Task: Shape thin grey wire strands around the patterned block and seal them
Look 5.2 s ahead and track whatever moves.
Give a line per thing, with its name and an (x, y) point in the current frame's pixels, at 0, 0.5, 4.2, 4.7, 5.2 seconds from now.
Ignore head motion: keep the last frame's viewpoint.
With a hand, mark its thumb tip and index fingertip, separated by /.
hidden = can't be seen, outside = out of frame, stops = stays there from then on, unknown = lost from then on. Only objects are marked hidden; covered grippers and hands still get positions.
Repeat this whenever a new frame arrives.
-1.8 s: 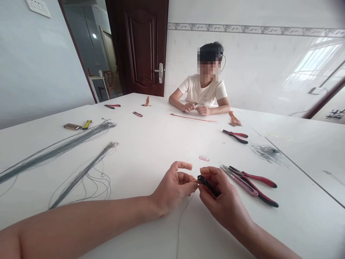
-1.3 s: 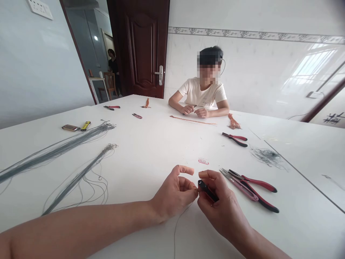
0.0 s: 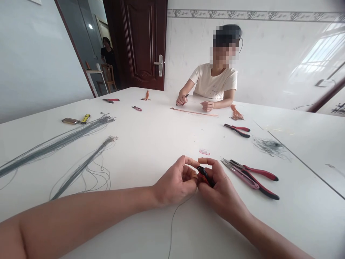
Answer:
black and orange lighter: (205, 176) (206, 176) (81, 129) (83, 123) (83, 123)
red lighter: hidden hidden (154, 147) (152, 137) (150, 127)
single thin grey wire strand: (173, 216) (181, 220) hidden hidden hidden
left hand: (198, 181)/(199, 169) (196, 177)/(195, 163) unknown
right hand: (202, 185)/(198, 164) (199, 179)/(201, 162) (85, 131)/(88, 126) (124, 143)/(126, 139) (141, 131)/(142, 124)

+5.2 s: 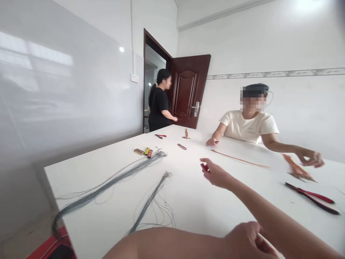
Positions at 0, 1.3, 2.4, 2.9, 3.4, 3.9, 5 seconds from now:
red lighter: (205, 167) (275, 202) (265, 198) (282, 198) (293, 196) (295, 203) (243, 197)
right hand: (201, 170)/(199, 163) (279, 186)/(261, 183) (277, 186)/(256, 186) (307, 183)/(276, 195) (307, 181)/(288, 185) (299, 184)/(295, 207) (244, 185)/(242, 190)

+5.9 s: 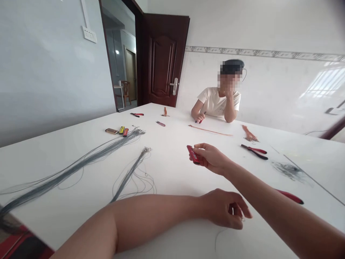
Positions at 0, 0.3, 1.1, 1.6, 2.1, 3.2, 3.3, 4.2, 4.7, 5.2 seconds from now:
red lighter: (193, 154) (196, 143) (181, 168) stops
single thin grey wire strand: (217, 236) (218, 238) (232, 238) (232, 226) (231, 229) (232, 228) (235, 229) (228, 214) (236, 234) (240, 234)
left hand: (238, 226)/(248, 221) (239, 228)/(249, 222) (236, 214)/(243, 204) (234, 188)/(228, 175) (236, 190)/(232, 178) (237, 191)/(232, 179) (238, 191)/(233, 179) (237, 198)/(227, 182) (239, 188)/(231, 178) (242, 188)/(230, 176)
right hand: (194, 148)/(194, 147) (195, 141)/(192, 140) (191, 153)/(193, 153) (238, 189)/(243, 183) (240, 194)/(243, 188) stops

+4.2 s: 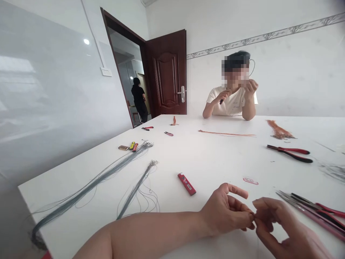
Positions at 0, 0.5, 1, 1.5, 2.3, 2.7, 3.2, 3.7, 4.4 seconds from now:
pink thread snips: (308, 212) (308, 212) (308, 212) (308, 212) (308, 212) (308, 212) (308, 212) (300, 200) (280, 196)
single thin grey wire strand: (250, 245) outside outside outside outside outside outside outside (256, 256)
left hand: (259, 222)/(247, 198) (260, 209)/(250, 193) (264, 209)/(249, 191) (263, 213)/(253, 195) (264, 212)/(253, 195) (257, 202)/(245, 188) (258, 207)/(249, 190) (248, 200)/(239, 185) (250, 200)/(240, 186)

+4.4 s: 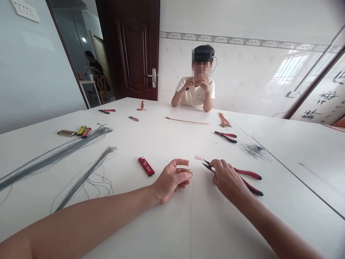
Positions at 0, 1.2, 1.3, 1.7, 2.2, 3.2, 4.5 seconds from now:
pink thread snips: (212, 168) (203, 173) (203, 174) (203, 173) (200, 175) (196, 179) (198, 176)
single thin grey wire strand: (191, 214) (195, 222) (195, 222) (193, 221) (191, 218) (191, 205) (190, 219)
left hand: (193, 174)/(188, 164) (200, 184)/(195, 172) (201, 184)/(196, 173) (198, 180)/(194, 171) (197, 185)/(192, 173) (190, 193)/(192, 176) (192, 173)/(186, 157)
right hand: (221, 176)/(212, 170) (199, 180)/(201, 177) (199, 181)/(202, 178) (198, 179)/(199, 173) (195, 182)/(195, 176) (192, 180)/(194, 172) (198, 180)/(193, 171)

